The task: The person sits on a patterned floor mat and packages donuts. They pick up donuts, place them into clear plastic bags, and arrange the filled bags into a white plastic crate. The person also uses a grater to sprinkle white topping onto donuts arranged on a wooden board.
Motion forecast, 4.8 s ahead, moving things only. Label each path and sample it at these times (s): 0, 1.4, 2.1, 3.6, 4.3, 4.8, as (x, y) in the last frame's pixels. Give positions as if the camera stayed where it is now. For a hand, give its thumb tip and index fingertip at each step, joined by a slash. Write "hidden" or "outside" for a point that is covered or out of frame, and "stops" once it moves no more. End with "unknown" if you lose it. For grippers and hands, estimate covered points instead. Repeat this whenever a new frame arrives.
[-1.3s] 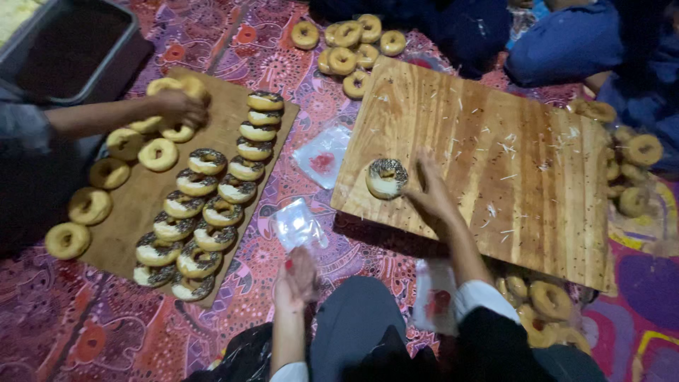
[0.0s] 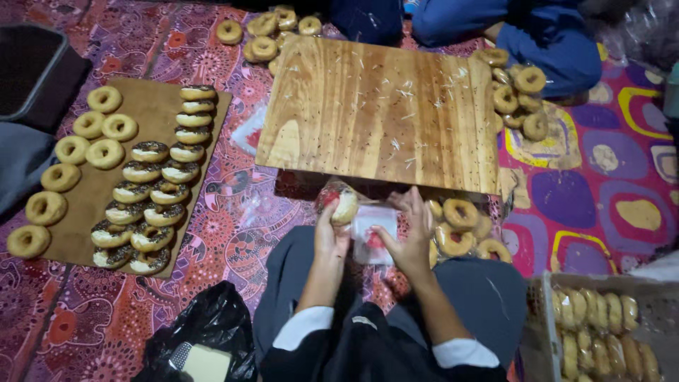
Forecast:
donut with chocolate sprinkles and cheese: (339, 204) (320, 269) (463, 224) (462, 246) hidden hidden
donut with chocolate sprinkles and cheese: hidden hidden hidden (390, 236) (416, 174) (416, 174)
clear plastic bag with red logo: (335, 198) (316, 270) (463, 224) (462, 246) hidden hidden
clear plastic bag with red logo: hidden hidden hidden (317, 223) (294, 220) (294, 220)
left hand: (338, 198)/(347, 193) (294, 275)/(298, 277) (407, 275)/(403, 259) (296, 202)/(288, 202) (375, 262)/(373, 219) (377, 262)/(374, 219)
right hand: (373, 219)/(413, 179) (343, 272)/(338, 269) (453, 240)/(459, 230) (382, 244)/(400, 213) (410, 190)/(431, 150) (376, 241)/(380, 233)

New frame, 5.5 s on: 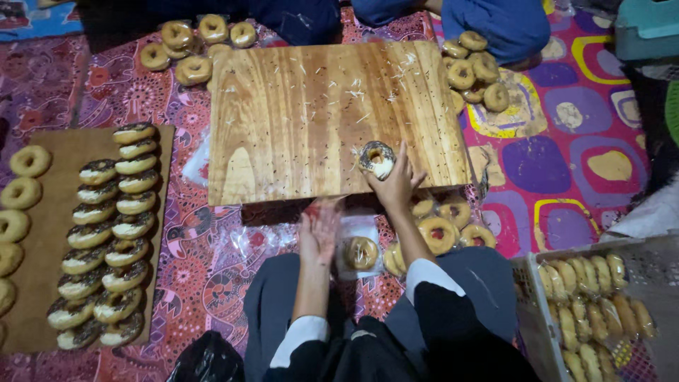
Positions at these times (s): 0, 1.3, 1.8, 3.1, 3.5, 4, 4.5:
donut with chocolate sprinkles and cheese: (377, 160) (381, 284) (373, 312) (424, 232) (421, 210) (411, 193) (402, 194)
clear plastic bag with red logo: (318, 211) (383, 291) (374, 320) (432, 238) (433, 212) (426, 191) (417, 193)
left hand: (299, 217)/(312, 209) (368, 276)/(376, 275) (371, 314)/(380, 298) (411, 254)/(413, 250) (420, 226)/(417, 220) (417, 195)/(400, 180) (407, 174)/(392, 173)
right hand: (363, 176)/(410, 140) (380, 282)/(377, 272) (384, 338)/(358, 313) (442, 232)/(439, 223) (433, 217)/(445, 196) (425, 187)/(428, 183) (418, 197)/(426, 176)

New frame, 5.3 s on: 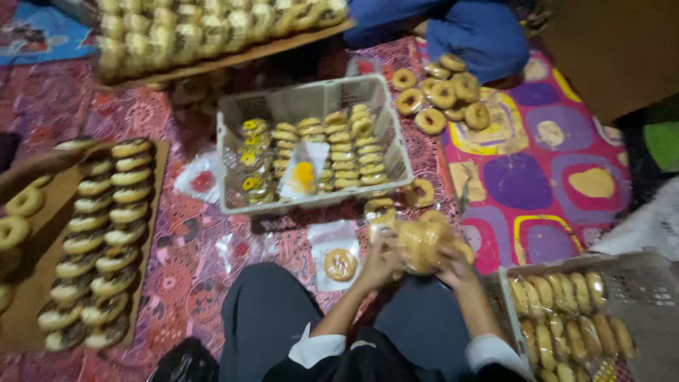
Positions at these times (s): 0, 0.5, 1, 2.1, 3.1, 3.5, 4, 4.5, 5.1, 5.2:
white plastic crate: (594, 324) (594, 324) (594, 324) (594, 324) (605, 328) (600, 280) stops
bagged donut: (339, 264) (339, 264) (339, 264) (339, 264) (339, 264) (339, 264) (339, 264) (354, 258) (577, 362) (573, 359)
stack of bagged donuts: hidden (389, 235) (389, 235) (430, 327) (534, 205) stops
stack of bagged donuts: hidden (393, 270) (393, 270) (393, 270) (393, 270) (393, 270) (391, 270) (428, 290) (590, 347) (583, 343)
left hand: (402, 253)/(395, 231) (375, 330)/(373, 308) (371, 236)/(365, 231) (419, 307)/(432, 312) (337, 309)/(343, 301) (370, 272)/(365, 271) (374, 275)/(372, 265) (357, 266)/(333, 248) (459, 324)/(460, 295) (441, 297)/(442, 280)
right hand: (441, 244)/(430, 233) (578, 316)/(570, 304) (497, 261)/(498, 250) (454, 335)/(432, 318) (517, 295)/(528, 284) (423, 247)/(426, 245) (385, 277)/(391, 249) (420, 294)/(423, 266) (572, 359)/(621, 320) (555, 346)/(612, 320)

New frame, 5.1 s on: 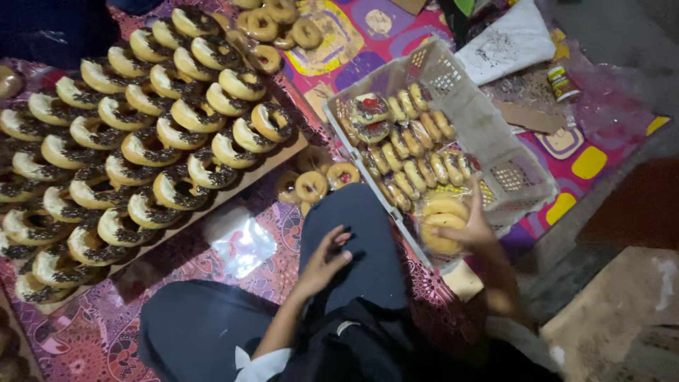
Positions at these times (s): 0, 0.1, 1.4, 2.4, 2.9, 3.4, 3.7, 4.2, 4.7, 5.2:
stack of bagged donuts: (443, 215) (444, 214) hidden (423, 223) (423, 223) hidden hidden hidden hidden hidden
stack of bagged donuts: (311, 186) (311, 186) (348, 185) (447, 206) hidden hidden hidden hidden hidden hidden
bagged donut: hidden hidden hidden (315, 203) (309, 210) (275, 205) (298, 188) (485, 179) hidden hidden
bagged donut: hidden hidden hidden hidden hidden hidden (327, 171) (495, 171) (497, 181) hidden
bagged donut: (343, 176) (343, 176) (343, 176) (343, 176) (343, 176) (343, 176) (342, 175) (342, 172) (368, 190) hidden
left hand: (348, 254)/(341, 229) (330, 239)/(327, 223) (309, 173)/(300, 184) (258, 186)/(258, 179) (302, 212)/(294, 206) (265, 207)/(263, 201) (284, 193)/(287, 186) (337, 185)/(328, 173) (342, 183)/(348, 185) (365, 142)/(370, 123)
right hand: (434, 233)/(459, 181) (427, 228)/(457, 184) (354, 201)/(351, 162) (439, 199)/(468, 178) (417, 152)/(430, 125) (294, 163)/(294, 152) (334, 182)/(334, 165) (478, 181)/(500, 167) (380, 198)/(376, 171) (415, 110)/(416, 97)

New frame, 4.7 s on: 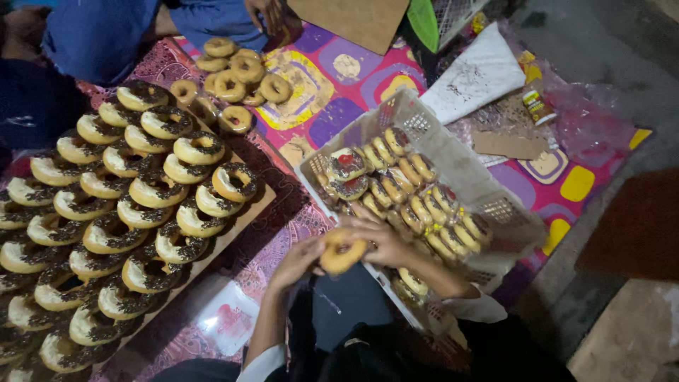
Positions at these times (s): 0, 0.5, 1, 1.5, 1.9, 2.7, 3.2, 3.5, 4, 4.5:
block of white cheese: hidden hidden hidden hidden outside outside outside outside outside (179, 331)
stack of bagged donuts: (347, 171) (350, 166) (350, 166) (325, 177) (317, 207) stops
left hand: (315, 244)/(323, 242) (336, 191)/(338, 171) (348, 201)/(336, 173) (339, 222)/(320, 189) (137, 353)/(132, 351) outside outside outside outside outside
right hand: (356, 256)/(347, 229) (382, 149)/(382, 133) (377, 161)/(378, 164) (343, 183)/(350, 194) (236, 231)/(234, 238) outside outside outside outside (198, 312)/(194, 295)

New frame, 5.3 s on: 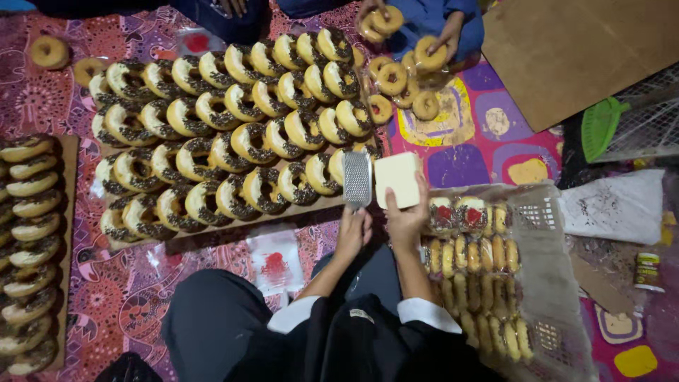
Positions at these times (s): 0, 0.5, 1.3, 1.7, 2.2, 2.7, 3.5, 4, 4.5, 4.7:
metal hand grater: (358, 180) (359, 180) (342, 212) (320, 203) (289, 212) (263, 216) (226, 212) (207, 222) (150, 207) (140, 203)
block of white cheese: (398, 179) (375, 156) (347, 156) (319, 153) (290, 163) (238, 172) (191, 163) (159, 181) (116, 183) (115, 183)
left hand: (362, 209)/(364, 209) (370, 213)/(372, 208) (351, 241)/(349, 226) (327, 230)/(328, 222) (301, 238)/(305, 235) (277, 244)/(275, 230) (246, 240)/(251, 233) (231, 248)/(233, 245) (192, 235)/(195, 236) (179, 222)/(182, 224)
right hand: (391, 191)/(416, 174) (370, 167)/(386, 146) (345, 168)/(361, 146) (320, 167)/(332, 145) (293, 173)/(304, 150) (247, 176)/(256, 152) (207, 172)/(215, 150) (179, 181)/(182, 155) (146, 189)/(149, 167) (138, 185)/(142, 164)

